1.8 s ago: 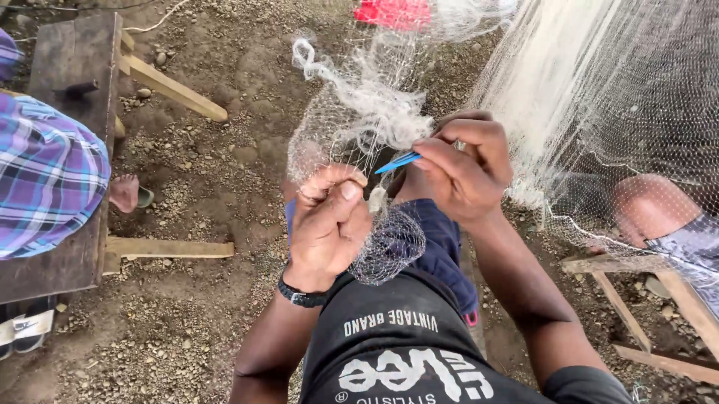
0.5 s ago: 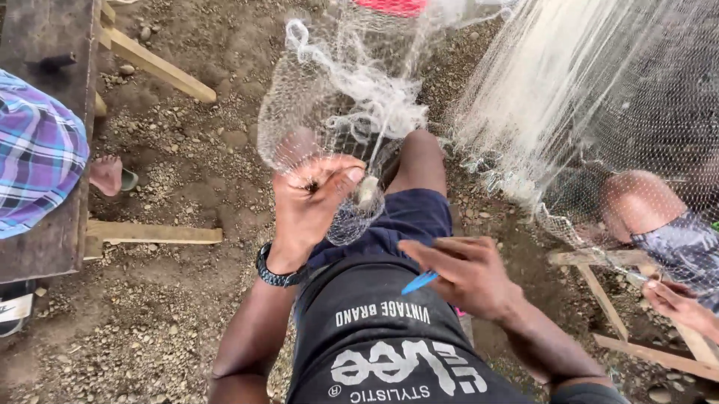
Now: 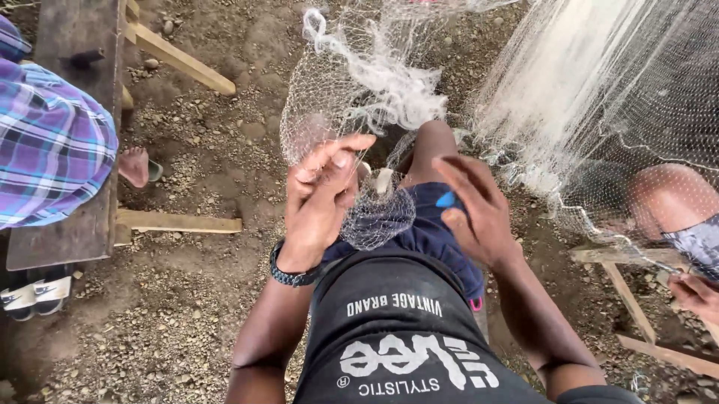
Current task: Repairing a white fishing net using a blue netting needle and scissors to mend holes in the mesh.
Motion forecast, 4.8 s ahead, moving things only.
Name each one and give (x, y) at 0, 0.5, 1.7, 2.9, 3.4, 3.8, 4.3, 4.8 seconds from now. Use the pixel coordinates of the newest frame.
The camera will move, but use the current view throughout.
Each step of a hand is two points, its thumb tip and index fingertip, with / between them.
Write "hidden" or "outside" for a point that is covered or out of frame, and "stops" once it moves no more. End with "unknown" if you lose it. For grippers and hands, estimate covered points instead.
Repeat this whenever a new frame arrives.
blue netting needle: (447, 200) hidden (379, 169) stops
scissors with pink handles: hidden hidden (488, 272) (465, 174) (441, 199) (457, 201) (441, 199) (428, 197)
white fishing net: (348, 123) (316, 92) outside (347, 89) (382, 117) (396, 118) (374, 115) (352, 103)
left hand: (346, 159)/(365, 139) (335, 139)/(341, 113) (288, 26)/(291, 18) (238, 136)/(250, 126) (353, 210)/(390, 169) (389, 145)/(413, 145) (361, 166)/(384, 154) (350, 146)/(363, 153)
right hand: (451, 209)/(439, 167) (449, 185)/(447, 172) (474, 275)/(484, 279) (429, 154)/(420, 157) (409, 184)/(398, 187) (423, 189)/(411, 191) (400, 196)/(391, 200) (389, 193)/(380, 195)

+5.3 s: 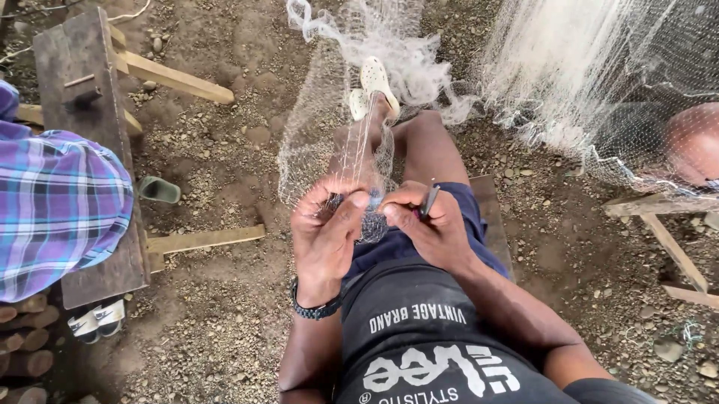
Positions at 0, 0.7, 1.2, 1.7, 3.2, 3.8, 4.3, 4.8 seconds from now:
scissors with pink handles: (428, 204) (463, 262) (406, 336) (431, 315) (392, 182) (393, 181) (386, 185) (380, 188)
white fishing net: (337, 129) (318, 126) (256, 106) (245, 117) (272, 151) (278, 148) (280, 146) (285, 139)
left hand: (364, 195)/(364, 183) (350, 190)/(345, 186) (286, 178)/(279, 172) (295, 183)/(296, 174) (332, 212)/(326, 222) (336, 215)/(331, 226) (329, 212)/(328, 231) (333, 209)/(332, 220)
right hand: (384, 207)/(376, 210) (453, 245)/(417, 269) (418, 331)/(397, 328) (455, 331)/(427, 312) (414, 188)/(403, 162) (413, 185)/(402, 164) (406, 188)/(396, 169) (388, 193)/(378, 175)

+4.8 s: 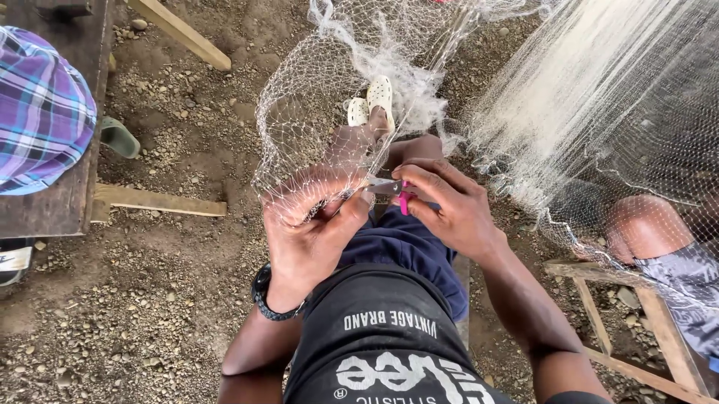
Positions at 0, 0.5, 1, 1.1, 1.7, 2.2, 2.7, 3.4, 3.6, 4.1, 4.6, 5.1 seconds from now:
scissors with pink handles: (395, 189) (399, 188) (404, 181) (403, 180) (407, 174) (434, 185) (457, 252) hidden hidden hidden hidden hidden
white fishing net: (331, 112) (331, 112) (337, 113) (337, 113) (341, 114) (338, 112) (238, 68) (259, 87) (313, 101) (341, 122) (399, 137) (399, 130)
left hand: (355, 194)/(355, 204) (362, 200)/(364, 204) (372, 201)/(367, 217) (372, 202)/(365, 220) (376, 194)/(356, 232) (373, 194)/(366, 213) (243, 142)/(257, 120) (250, 166)/(228, 163) (279, 196)/(282, 182) (305, 198)/(296, 187) (364, 171)/(401, 165) (446, 213)/(440, 198)
right hand: (401, 196)/(398, 175) (399, 195)/(400, 172) (405, 187)/(416, 156) (405, 186)/(416, 157) (411, 179)/(418, 158) (423, 180)/(433, 165) (457, 265)/(454, 258) (451, 258)/(447, 238) (414, 241)/(414, 192) (423, 204)/(411, 193) (471, 228)/(459, 227) (462, 212)/(447, 211)

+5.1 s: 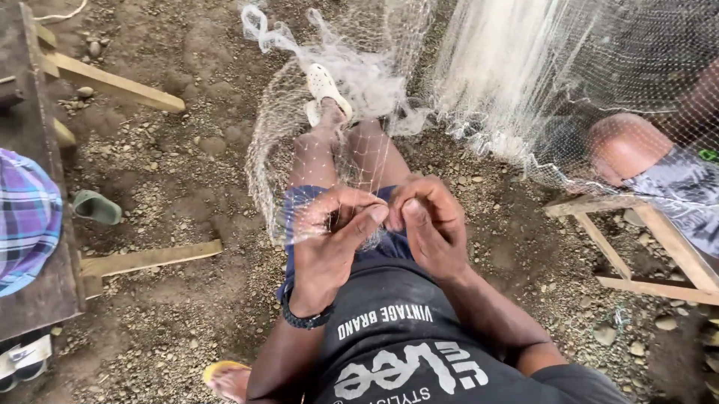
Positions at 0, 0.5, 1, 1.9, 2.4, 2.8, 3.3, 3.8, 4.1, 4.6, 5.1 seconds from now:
blue netting needle: (240, 215) (240, 215) (240, 215) (299, 216) (281, 206) (276, 212) (318, 210) (357, 198) (409, 185) (560, 200) (333, 197)
white fishing net: (320, 140) (264, 151) (225, 145) (155, 157) (81, 154) (59, 152) (58, 146) (59, 143) (120, 129) (222, 151) (252, 157)
left hand: (388, 208)/(379, 195) (327, 222)/(321, 215) (275, 236)/(262, 221) (175, 284)/(166, 265) (104, 259)/(113, 241) (80, 280)/(99, 261) (50, 212)/(45, 197) (80, 174)/(83, 165) (146, 187)/(131, 178) (294, 216)/(288, 208) (319, 225)/(312, 224)
right hand: (408, 201)/(395, 203) (406, 171)/(398, 172) (379, 187)/(372, 175) (318, 202)/(313, 195) (330, 262)/(324, 253) (282, 222)/(256, 185) (326, 219)/(318, 183) (354, 206)/(338, 195) (408, 187)/(380, 174) (519, 213)/(490, 228) (335, 182)/(329, 177)

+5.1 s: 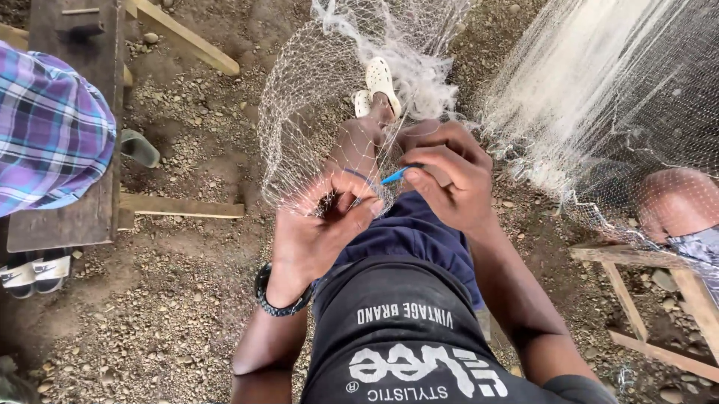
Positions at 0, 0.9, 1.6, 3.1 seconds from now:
blue netting needle: (395, 176) (398, 189) (454, 234) (457, 136)
white fishing net: (331, 118) (347, 113) (366, 120) (367, 117)
left hand: (378, 200)/(372, 198) (396, 205)/(383, 197) (406, 194)/(405, 185) (390, 194)/(394, 180)
right hand: (403, 161)/(397, 156) (406, 182)/(394, 173) (450, 233)/(435, 215) (477, 114)/(468, 113)

